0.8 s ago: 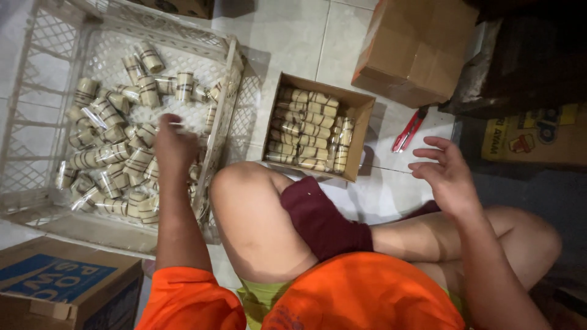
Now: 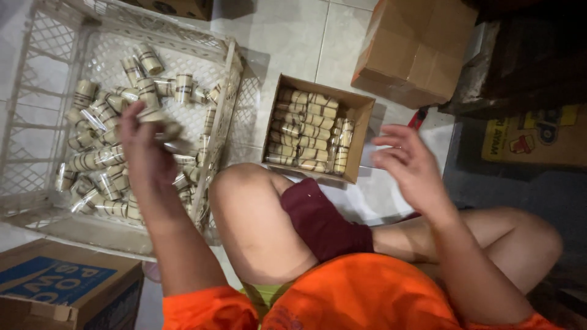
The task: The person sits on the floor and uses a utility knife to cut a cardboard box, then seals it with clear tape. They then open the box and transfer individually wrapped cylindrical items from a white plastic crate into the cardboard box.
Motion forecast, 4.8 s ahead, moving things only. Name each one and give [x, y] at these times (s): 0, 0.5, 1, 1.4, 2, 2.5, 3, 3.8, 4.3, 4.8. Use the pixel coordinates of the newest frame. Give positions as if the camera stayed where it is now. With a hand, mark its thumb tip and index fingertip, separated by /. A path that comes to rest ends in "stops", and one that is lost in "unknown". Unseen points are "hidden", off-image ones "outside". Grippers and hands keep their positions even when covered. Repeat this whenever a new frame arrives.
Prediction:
bunch of wrapped cream cylinders with brown stripes: [161, 128] [328, 149] [328, 148] [336, 136] [333, 151] [332, 162] stops
bunch of wrapped cream cylinders with brown stripes: [186, 89] [186, 89] [186, 89] [186, 89] [186, 89] [182, 91] [176, 94] [340, 123] [337, 126] [340, 133]
left hand: [163, 125]/[138, 102] [306, 118]/[312, 104] [308, 112]/[319, 91] [313, 101]/[308, 74] [122, 142]/[111, 134] [200, 86]/[188, 71] [202, 100]/[162, 83] [331, 149]/[285, 96] [182, 137]/[118, 123] [136, 152]/[107, 156]
right hand: [374, 159]/[385, 126] [342, 158]/[345, 133] [328, 156]/[328, 132] [337, 147]/[325, 119] [331, 155]/[338, 151] [388, 177]/[387, 151] [381, 158]/[387, 130] [337, 137]/[338, 108] [342, 131]/[346, 127] [387, 132]/[386, 107]

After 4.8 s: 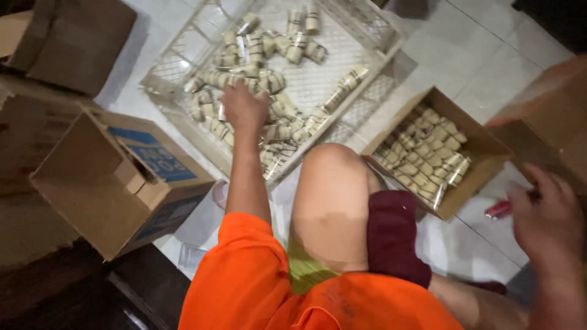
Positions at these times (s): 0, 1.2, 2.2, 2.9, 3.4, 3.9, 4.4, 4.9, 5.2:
bunch of wrapped cream cylinders with brown stripes: hidden [268, 105] [437, 158] [400, 149] hidden hidden hidden hidden hidden
wrapped cream cylinder with brown stripes: hidden hidden [401, 130] [366, 115] [444, 128] [400, 142] hidden hidden hidden
wrapped cream cylinder with brown stripes: hidden hidden hidden hidden hidden hidden hidden [280, 134] [274, 114]
left hand: [265, 91]/[242, 82] [276, 122]/[266, 99] [429, 129]/[421, 119] [379, 106]/[382, 112] [425, 140]/[438, 119] [384, 157]/[393, 145] [278, 116]/[257, 98] [282, 145]/[286, 125] [284, 126]/[278, 107]
right hand: [516, 190]/[526, 167] [497, 240]/[515, 210] [449, 158]/[445, 139] [401, 159]/[411, 124] [447, 144]/[434, 113] [402, 151]/[399, 132] [416, 160]/[425, 136] [481, 197]/[501, 169] [461, 191]/[486, 161]

